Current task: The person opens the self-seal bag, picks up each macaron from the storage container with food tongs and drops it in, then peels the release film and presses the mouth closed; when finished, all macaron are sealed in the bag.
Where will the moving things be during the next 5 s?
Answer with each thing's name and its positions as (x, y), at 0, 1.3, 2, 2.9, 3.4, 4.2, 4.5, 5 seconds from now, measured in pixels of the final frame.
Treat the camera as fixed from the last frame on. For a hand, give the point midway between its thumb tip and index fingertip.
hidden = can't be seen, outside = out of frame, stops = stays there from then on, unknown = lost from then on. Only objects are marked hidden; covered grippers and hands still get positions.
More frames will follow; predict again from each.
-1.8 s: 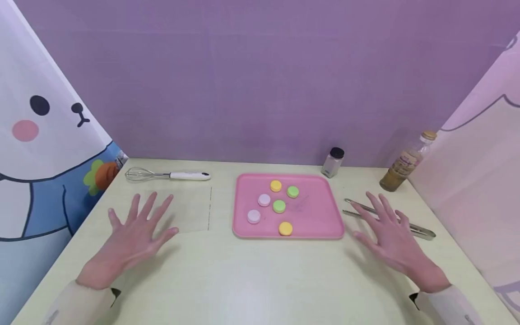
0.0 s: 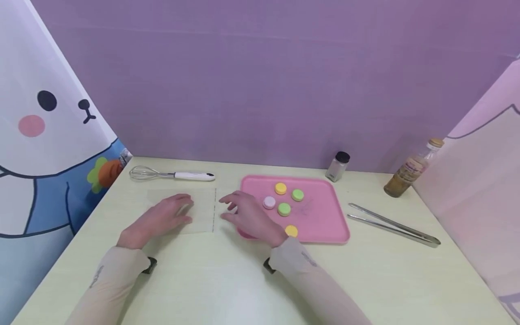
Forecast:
left hand: (190, 210) (190, 213) (189, 212) (182, 201) (177, 195) stops
right hand: (218, 209) (209, 214) (209, 214) (209, 214) (209, 217) (211, 214) (215, 207) (243, 197)

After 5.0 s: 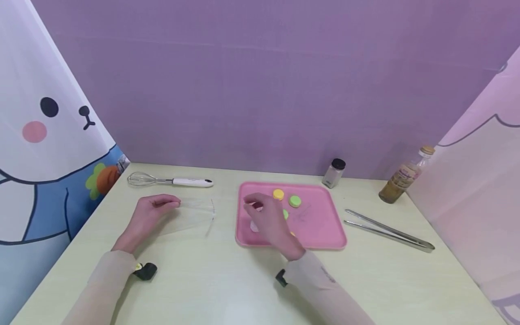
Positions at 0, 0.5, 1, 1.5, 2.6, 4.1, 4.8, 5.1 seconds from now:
right hand: (242, 202) (296, 219) (356, 239) (396, 253) (437, 253) (401, 237) (404, 241) (405, 243)

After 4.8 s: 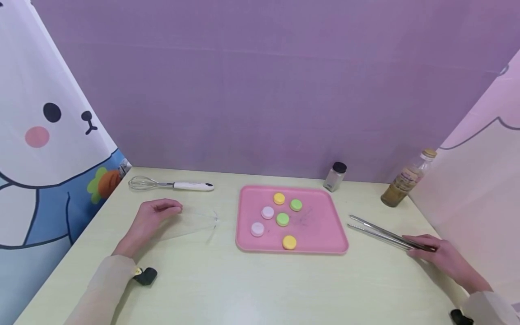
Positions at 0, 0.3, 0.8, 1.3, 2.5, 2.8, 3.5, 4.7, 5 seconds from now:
metal food tongs: (392, 236) (393, 237) (379, 239) (362, 247) (331, 245) (331, 245) (330, 245) (293, 231) (275, 228)
yellow macaron: (289, 242) (289, 242) (289, 242) (289, 242) (289, 242) (287, 241) (286, 240) (251, 221) (234, 220)
right hand: (406, 246) (408, 247) (394, 247) (377, 252) (346, 248) (346, 248) (346, 249) (310, 236) (292, 232)

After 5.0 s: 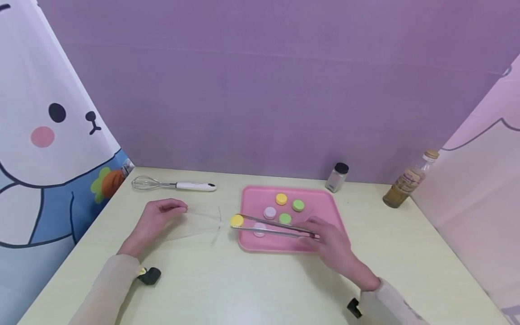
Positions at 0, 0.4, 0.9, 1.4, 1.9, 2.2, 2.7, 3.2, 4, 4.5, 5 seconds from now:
metal food tongs: (278, 228) (255, 226) (232, 226) (216, 222) (209, 220) (207, 220) (207, 222) (229, 226) (297, 229) (325, 233) (333, 239)
yellow macaron: (236, 220) (218, 221) (196, 223) (183, 220) (176, 220) stops
right hand: (295, 232) (273, 230) (248, 228) (235, 223) (226, 222) (222, 222) (224, 224) (245, 228) (312, 235) (339, 241) (348, 249)

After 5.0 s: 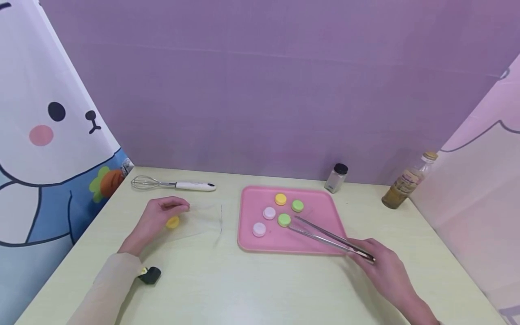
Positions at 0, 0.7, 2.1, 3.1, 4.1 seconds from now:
metal food tongs: (332, 239) (326, 238) (319, 234) (269, 230) (220, 231)
green macaron: (284, 219) (284, 219) (283, 218) (231, 221) (184, 228)
right hand: (347, 249) (340, 247) (330, 244) (282, 239) (234, 235)

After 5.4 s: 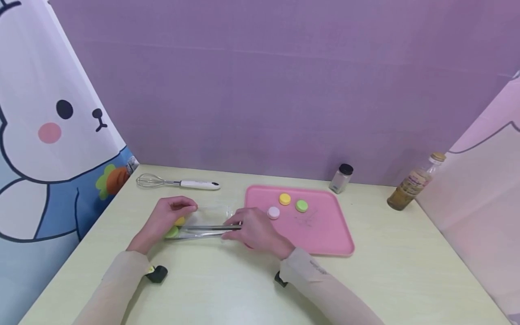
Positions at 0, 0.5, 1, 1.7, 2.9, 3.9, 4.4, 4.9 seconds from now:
metal food tongs: (208, 231) (206, 232) (218, 233) (251, 236) (317, 240) (342, 232) (334, 224) (333, 223)
right hand: (220, 233) (217, 235) (234, 236) (264, 241) (328, 250) (353, 242) (346, 235) (345, 234)

